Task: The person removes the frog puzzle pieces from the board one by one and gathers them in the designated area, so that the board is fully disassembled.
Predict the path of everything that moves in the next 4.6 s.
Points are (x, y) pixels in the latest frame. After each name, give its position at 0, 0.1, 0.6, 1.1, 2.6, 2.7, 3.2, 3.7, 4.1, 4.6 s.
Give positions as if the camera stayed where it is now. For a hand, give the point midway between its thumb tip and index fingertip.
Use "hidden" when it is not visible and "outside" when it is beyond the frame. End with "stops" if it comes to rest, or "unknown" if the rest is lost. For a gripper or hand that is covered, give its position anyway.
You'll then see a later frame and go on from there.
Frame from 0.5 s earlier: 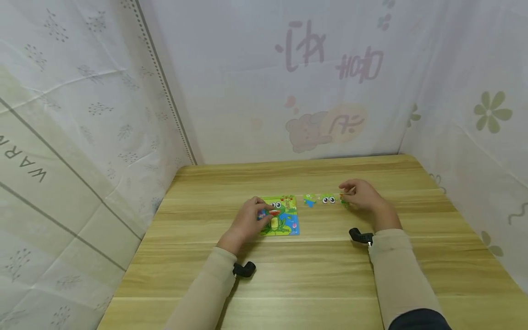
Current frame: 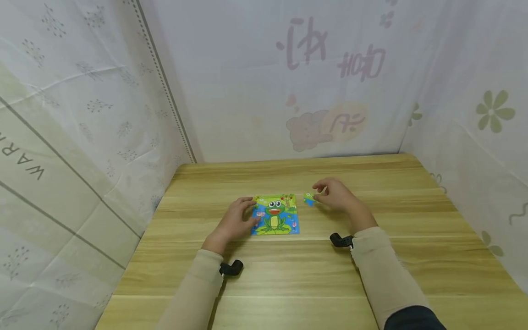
blue puzzle piece with pink lotus: (260, 214) (260, 214) (260, 214) (260, 214) (261, 212) (262, 212) (263, 212) (264, 213) (273, 212) (286, 212)
right hand: (309, 194) (301, 197) (267, 208) (259, 214) (262, 211) (262, 211) (262, 211) (265, 211) (273, 210) (286, 209)

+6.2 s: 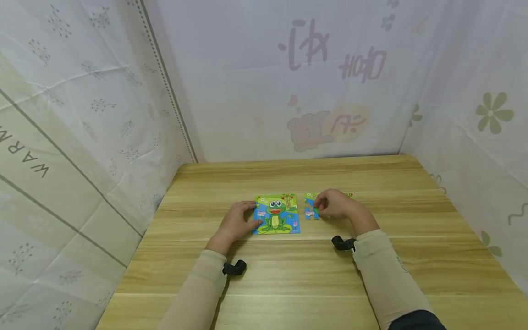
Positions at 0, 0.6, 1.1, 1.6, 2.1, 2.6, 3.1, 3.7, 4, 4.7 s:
left hand: (253, 214) (253, 214) (253, 214) (253, 214) (253, 213) (257, 214) (262, 220) stops
right hand: (314, 213) (314, 213) (310, 208) (288, 209) (273, 213) (273, 214) (273, 212) (274, 208) (275, 209) (279, 209)

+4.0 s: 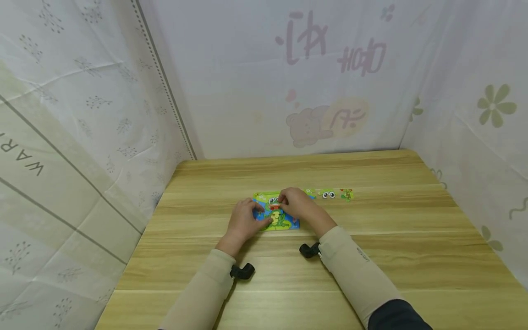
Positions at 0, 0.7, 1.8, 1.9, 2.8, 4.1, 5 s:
frog mouth puzzle piece: (276, 209) (279, 209) (307, 207) (309, 206) (330, 206) stops
right hand: (274, 205) (278, 206) (306, 203) (308, 203) (329, 203) (330, 207) (308, 207)

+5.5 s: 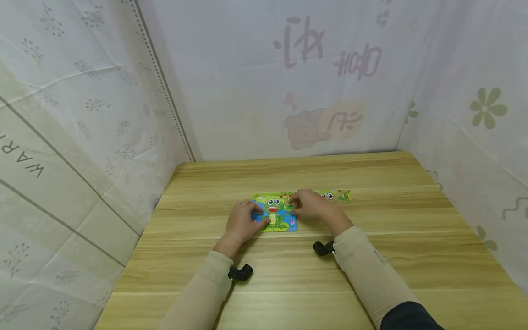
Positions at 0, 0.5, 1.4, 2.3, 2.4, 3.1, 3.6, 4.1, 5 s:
blue and green puzzle piece: (288, 212) (288, 212) (286, 212) (285, 211) (285, 211) (285, 211) (286, 210) (291, 211) (308, 209)
left hand: (260, 218) (269, 223) (273, 225) stops
right hand: (285, 210) (283, 212) (283, 212) (284, 208) (283, 208) (284, 208) (285, 206) (291, 205) (308, 203)

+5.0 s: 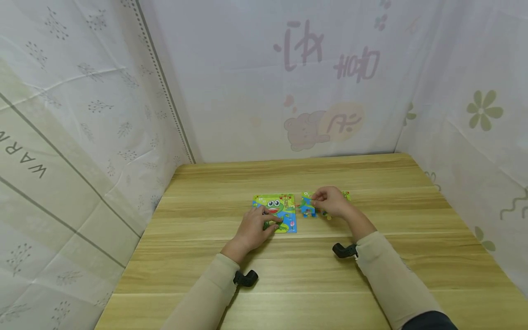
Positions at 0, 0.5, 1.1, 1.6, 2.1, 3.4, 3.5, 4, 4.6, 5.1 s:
blue and green puzzle piece: (308, 209) (319, 207) (334, 208) (343, 210) stops
left hand: (275, 225) (275, 226) (275, 225) (275, 226) (274, 225) (274, 226) (274, 226) (273, 224) (255, 217) (250, 222)
right hand: (307, 203) (321, 202) (335, 203) (344, 206) (347, 208) (347, 208) (347, 208) (344, 206) (314, 204) (281, 210)

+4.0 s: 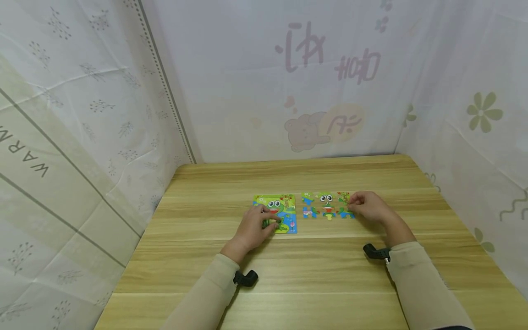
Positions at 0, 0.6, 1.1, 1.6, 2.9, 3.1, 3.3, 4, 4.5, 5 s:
corner puzzle piece with lily pad: hidden (260, 227) (260, 227) (260, 227) (259, 223) (260, 223) (260, 223) (260, 221) (262, 221) (270, 221)
left hand: (273, 224) (256, 218) (250, 222) stops
right hand: (344, 206) (315, 205) (281, 210) (263, 219) (259, 222) (259, 222) (259, 222) (260, 220) (262, 220) (270, 217)

